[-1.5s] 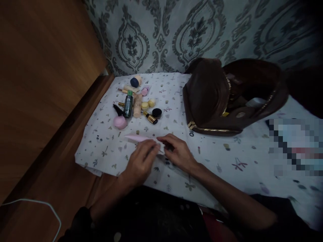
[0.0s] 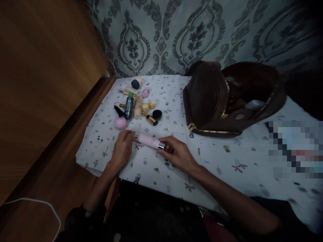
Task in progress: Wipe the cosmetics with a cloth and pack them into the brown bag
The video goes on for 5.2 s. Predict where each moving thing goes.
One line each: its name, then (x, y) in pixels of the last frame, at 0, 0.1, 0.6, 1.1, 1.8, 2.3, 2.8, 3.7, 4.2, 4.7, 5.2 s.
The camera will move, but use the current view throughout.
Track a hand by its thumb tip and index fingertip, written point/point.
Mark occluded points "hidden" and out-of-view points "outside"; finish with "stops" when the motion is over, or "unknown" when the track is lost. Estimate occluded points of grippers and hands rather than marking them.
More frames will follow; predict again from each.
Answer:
pink tube with silver cap: (149, 141) (148, 141) (147, 138) (152, 140) (151, 142) (148, 139) (153, 142) (176, 149) (270, 67) (253, 53) (225, 73)
small white cloth: (136, 138) (133, 136) (163, 147) (139, 135) (136, 137) (156, 146) (147, 143) (150, 147) (244, 22) (204, 72) (184, 97)
left hand: (132, 138)/(137, 133) (129, 137)/(133, 131) (155, 152)/(165, 143) (135, 137)/(141, 129) (134, 137)/(139, 131) (148, 150)/(158, 142) (143, 149)/(149, 139) (158, 156)/(158, 147) (280, 46)/(237, 45) unknown
right hand: (159, 149)/(157, 142) (158, 149)/(157, 141) (162, 149)/(157, 142) (160, 144)/(159, 143) (160, 140)/(161, 147) (159, 146)/(159, 143) (159, 144)/(159, 145) (199, 155)/(186, 143) (271, 86)/(276, 75) (243, 68)/(240, 56) (224, 89)/(215, 84)

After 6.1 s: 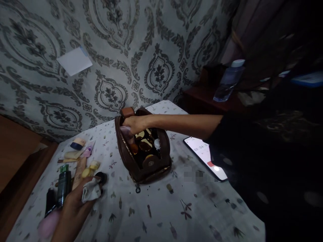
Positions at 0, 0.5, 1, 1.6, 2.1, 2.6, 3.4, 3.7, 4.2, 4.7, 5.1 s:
small white cloth: (91, 190) (86, 196) (50, 212) (65, 174) (70, 217) (53, 241) (61, 223) (98, 221) (90, 229) (78, 239) outside
dark bottle with green cap: (64, 184) (64, 184) (64, 184) (68, 191) (63, 211) (80, 239) (81, 237) (76, 240) (85, 239) (81, 237) (86, 234)
left hand: (96, 191)/(99, 181) (91, 197)/(93, 191) (59, 209)/(62, 201) (68, 175)/(63, 174) (57, 226)/(68, 198) outside/(59, 229) (63, 233)/(56, 216) (91, 228)/(97, 214) outside/(91, 215) (97, 228)/(93, 226) (79, 223)/(81, 229)
right hand: (131, 138)/(125, 135) (128, 133)/(125, 133) (123, 114)/(125, 118) (68, 219)/(78, 223) (62, 229)/(72, 203) outside/(91, 224) outside/(98, 225) (96, 241)/(100, 224) outside/(101, 226) outside/(102, 229) outside/(99, 231)

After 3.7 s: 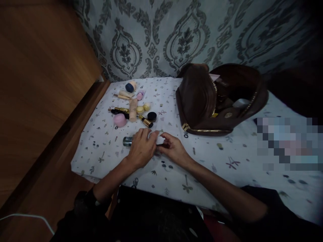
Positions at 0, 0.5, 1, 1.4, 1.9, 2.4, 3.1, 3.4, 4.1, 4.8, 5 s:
small white cloth: (158, 138) (154, 139) (144, 140) (137, 142) (128, 144) (127, 144) hidden hidden (120, 147) hidden hidden
dark bottle with green cap: (139, 141) (146, 143) (142, 142) (145, 142) (142, 142) (142, 143) (140, 145) (143, 145) (138, 146) (147, 147) (140, 149)
left hand: (153, 139)/(157, 134) (156, 153)/(155, 132) (156, 141)/(150, 140) (144, 133)/(141, 138) (127, 132)/(128, 140) (128, 131)/(127, 140) (151, 133)/(147, 138) (140, 134)/(137, 140) (120, 135)/(119, 144) (142, 139)/(145, 138) (131, 140)/(134, 139)
right hand: (156, 147)/(157, 141) (154, 147)/(159, 142) (154, 148)/(159, 144) (154, 149)/(157, 144) (153, 147)/(156, 142) (153, 147)/(155, 142) (153, 149)/(155, 142) (153, 150)/(154, 144) (153, 149)/(150, 141) (152, 151)/(150, 144) (152, 151)/(151, 144)

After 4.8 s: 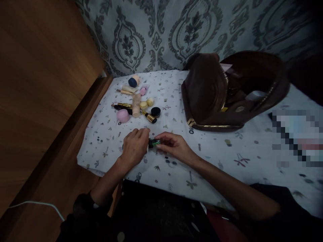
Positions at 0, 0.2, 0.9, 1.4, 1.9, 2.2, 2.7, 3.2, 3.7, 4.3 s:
small white cloth: hidden hidden hidden hidden (128, 159) (132, 153) (155, 146) (131, 158) (122, 143) (146, 119)
dark bottle with green cap: (150, 143) (143, 144) (150, 145) (144, 148) (143, 149) (149, 143) (158, 144) (144, 151) (144, 142) (171, 125)
left hand: (145, 134)/(148, 134) (134, 136)/(137, 134) (145, 132)/(147, 131) (135, 146)/(133, 149) (135, 156)/(130, 150) (139, 146)/(132, 148) (164, 153)/(156, 142) (138, 165)/(136, 153) (135, 144)/(131, 137) (145, 109)/(148, 115)
right hand: (155, 146)/(154, 140) (156, 146)/(154, 140) (155, 147)/(154, 136) (156, 148)/(154, 140) (155, 146)/(153, 138) (160, 140)/(158, 135) (160, 147)/(157, 139) (161, 151)/(158, 146) (161, 142)/(162, 138) (194, 135)/(197, 133)

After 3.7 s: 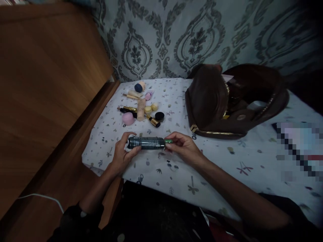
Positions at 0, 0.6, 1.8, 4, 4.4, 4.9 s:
small white cloth: (128, 143) (151, 122) hidden (229, 73) (226, 71) (233, 66)
dark bottle with green cap: (148, 143) (174, 128) outside (225, 68) hidden hidden
left hand: (139, 145)/(136, 138) (151, 112)/(153, 118) (273, 68)/(244, 84) (230, 73)/(229, 70) (230, 70)/(229, 70) (239, 64)/(236, 64)
right hand: (165, 144)/(166, 141) (197, 139)/(199, 137) outside (217, 75)/(218, 75) (223, 75)/(215, 74) (225, 77)/(214, 75)

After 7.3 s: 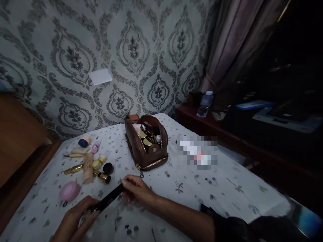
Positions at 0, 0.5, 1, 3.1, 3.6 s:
small white cloth: hidden (104, 211) (113, 193) hidden hidden
black tube with silver cap: (110, 198) (113, 210) (122, 186) (113, 187) (112, 181)
left hand: (99, 211)/(103, 208) (109, 190)/(107, 193) (123, 191)/(123, 185) unknown
right hand: (122, 180)/(123, 187) (121, 189)/(115, 186) (124, 179)/(122, 172) (118, 194)/(118, 189) (122, 187)/(124, 187)

